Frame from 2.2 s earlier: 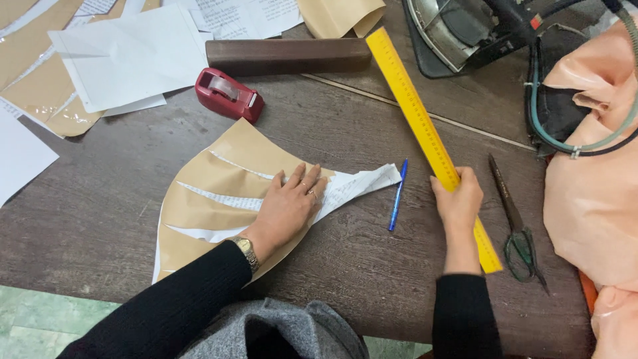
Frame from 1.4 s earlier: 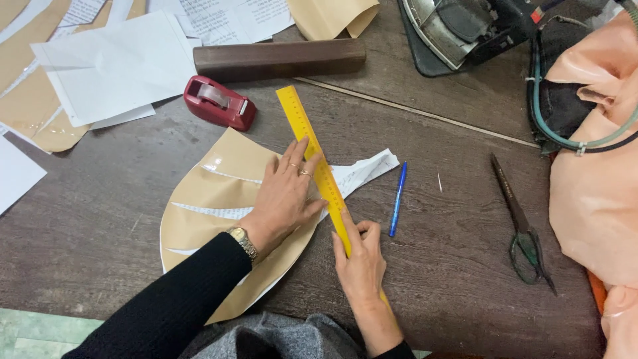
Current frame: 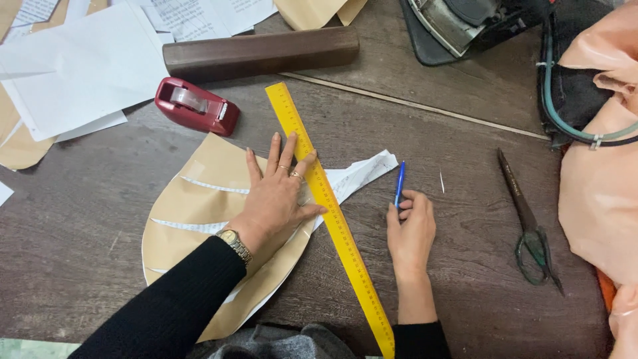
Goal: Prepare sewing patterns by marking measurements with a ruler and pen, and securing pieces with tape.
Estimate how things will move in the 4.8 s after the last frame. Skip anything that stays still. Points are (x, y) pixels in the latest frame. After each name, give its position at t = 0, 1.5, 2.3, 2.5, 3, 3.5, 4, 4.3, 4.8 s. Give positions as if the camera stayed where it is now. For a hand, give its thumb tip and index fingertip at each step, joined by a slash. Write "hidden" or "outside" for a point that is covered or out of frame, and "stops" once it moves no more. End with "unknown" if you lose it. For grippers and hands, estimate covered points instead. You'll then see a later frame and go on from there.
yellow ruler: (336, 221) (330, 207) (328, 205) (328, 205) (328, 205) (329, 207) (330, 206) (332, 203) (332, 198)
blue pen: (399, 193) (371, 187) (369, 188) (368, 188) (369, 188) (370, 190) (378, 188) (382, 188) (383, 185)
right hand: (392, 208)/(405, 196) (349, 176)/(350, 171) (349, 179)/(347, 176) (350, 178)/(347, 175) (349, 179)/(348, 176) (351, 181)/(349, 178) (357, 179)/(355, 177) (362, 178)/(360, 178) (362, 178)/(359, 177)

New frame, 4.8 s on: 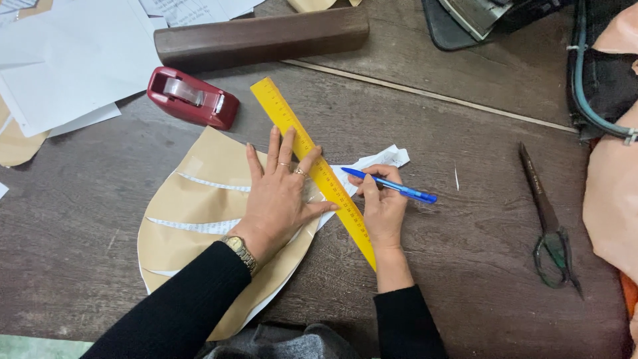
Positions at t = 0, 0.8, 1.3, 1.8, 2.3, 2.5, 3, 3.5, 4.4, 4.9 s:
yellow ruler: (336, 197) (344, 193) (345, 194) (346, 194) (345, 194) (346, 193) (346, 193) (343, 194) (334, 217) (334, 222)
blue pen: (390, 184) (392, 183) (393, 183) (393, 180) (393, 180) (393, 180) (381, 190) (377, 193) (401, 228) (366, 251)
right hand: (368, 176)/(364, 174) (369, 175)/(365, 174) (369, 175)/(365, 174) (370, 173)/(366, 171) (370, 173)/(366, 172) (370, 174)/(366, 172) (359, 182)/(356, 178) (355, 184)/(351, 179) (381, 211)/(371, 208) (361, 249)/(361, 225)

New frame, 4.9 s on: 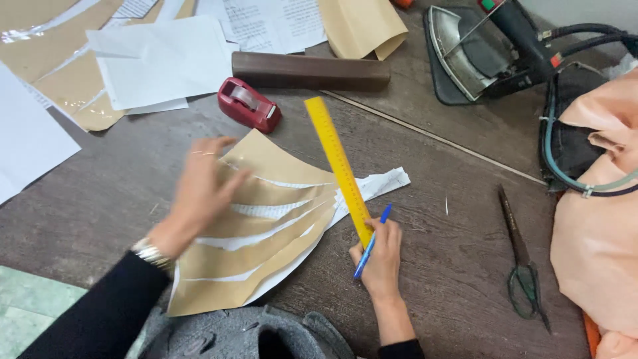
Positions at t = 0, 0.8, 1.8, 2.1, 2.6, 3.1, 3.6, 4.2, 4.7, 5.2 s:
yellow ruler: (354, 202) (458, 244) stops
blue pen: (372, 242) (392, 230) (396, 218) (422, 219) (446, 217) stops
fan-shaped brown pattern with white tail: (264, 217) (288, 210) (294, 181) (291, 181) (290, 181) (310, 188) (320, 184) (322, 174) (309, 164) (308, 167)
left hand: (248, 170)/(236, 142) (218, 226)/(212, 224) (282, 189)/(262, 148) (232, 165)/(212, 153) (223, 170)/(229, 175) (231, 195)/(246, 205) (241, 208)/(250, 222) (229, 202)/(249, 201) (247, 189)/(265, 174) (235, 183)/(255, 171)
right hand: (365, 246)/(368, 223) (379, 207)/(384, 194) (384, 202)/(388, 189) (420, 223)/(427, 198) (376, 208)/(372, 205) (378, 204)/(366, 195) (395, 208)/(377, 195) (399, 207)/(381, 191) (378, 206)/(366, 191) (377, 209)/(365, 196)

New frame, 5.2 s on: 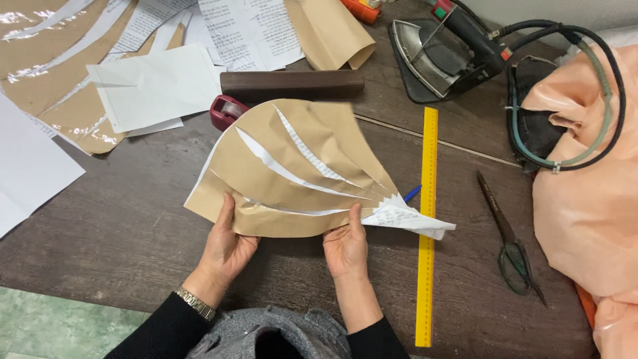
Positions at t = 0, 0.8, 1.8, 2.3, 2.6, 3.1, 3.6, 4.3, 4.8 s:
fan-shaped brown pattern with white tail: (293, 173) (288, 172) (293, 172) (298, 195) (291, 198) (285, 202) (276, 206) (268, 197) (264, 200)
left hand: (226, 193)/(244, 181) (213, 194)/(236, 178) (240, 227)/(251, 201) (201, 173)/(217, 180) (224, 156)/(227, 166) (210, 159)/(215, 171) (196, 161)/(201, 175) (189, 148)/(192, 164) (190, 148)/(192, 165)
right hand: (360, 204)/(348, 194) (352, 206)/(340, 195) (392, 210)/(382, 196) (394, 213)/(390, 201) (388, 209)/(386, 196) (389, 208)/(384, 197) (391, 205)/(378, 203) (376, 217)/(374, 202) (373, 219)/(373, 206)

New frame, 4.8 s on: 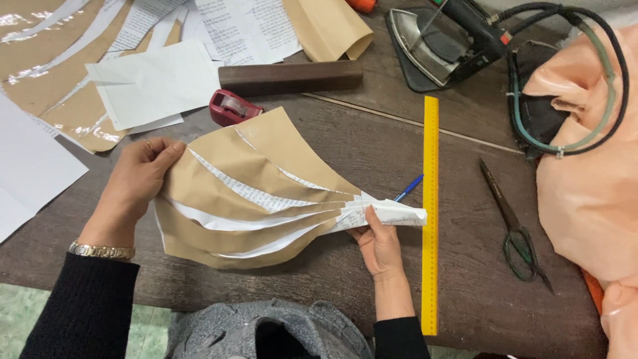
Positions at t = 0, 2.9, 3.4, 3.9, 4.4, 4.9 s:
fan-shaped brown pattern with white tail: (257, 193) (170, 208) stops
small creased white sheet: (155, 85) outside outside stops
left hand: (182, 143)/(184, 161) (33, 65)/outside (170, 66)/(156, 44) (178, 91)/(176, 74) (173, 64)/(174, 51) (178, 67)/(182, 55)

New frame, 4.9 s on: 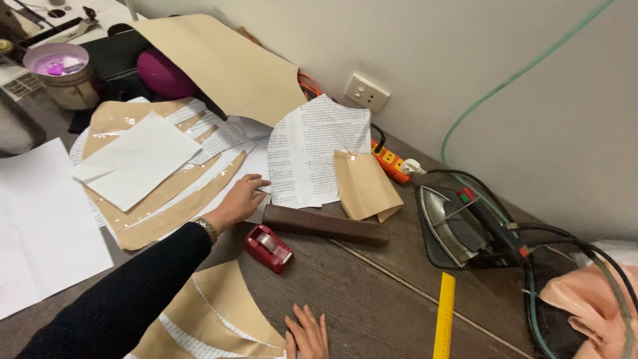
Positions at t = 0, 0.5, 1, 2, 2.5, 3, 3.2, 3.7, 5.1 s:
brown pattern with glossy taped slits: (158, 175) (151, 169) (151, 172) (155, 161) (166, 158) (177, 161) (177, 161) (177, 161) hidden
rounded white printed paper pattern: (80, 150) (80, 150) (80, 150) (80, 150) (80, 150) (85, 164) (84, 162) (95, 153) hidden
left hand: (264, 194)/(270, 183) (193, 216)/(189, 202) (222, 208)/(219, 185) (141, 178)/(151, 156) (136, 222)/(125, 199) (140, 202)/(134, 190) (118, 204)/(115, 186) (116, 174)/(70, 153) unknown
right hand: (289, 330)/(285, 319) (294, 325)/(297, 315) (295, 325)/(301, 307) (302, 317)/(299, 304) (304, 313)/(302, 302) (308, 313)/(305, 297) (308, 312)/(306, 297) (288, 313)/(285, 302) (314, 297)/(306, 289)

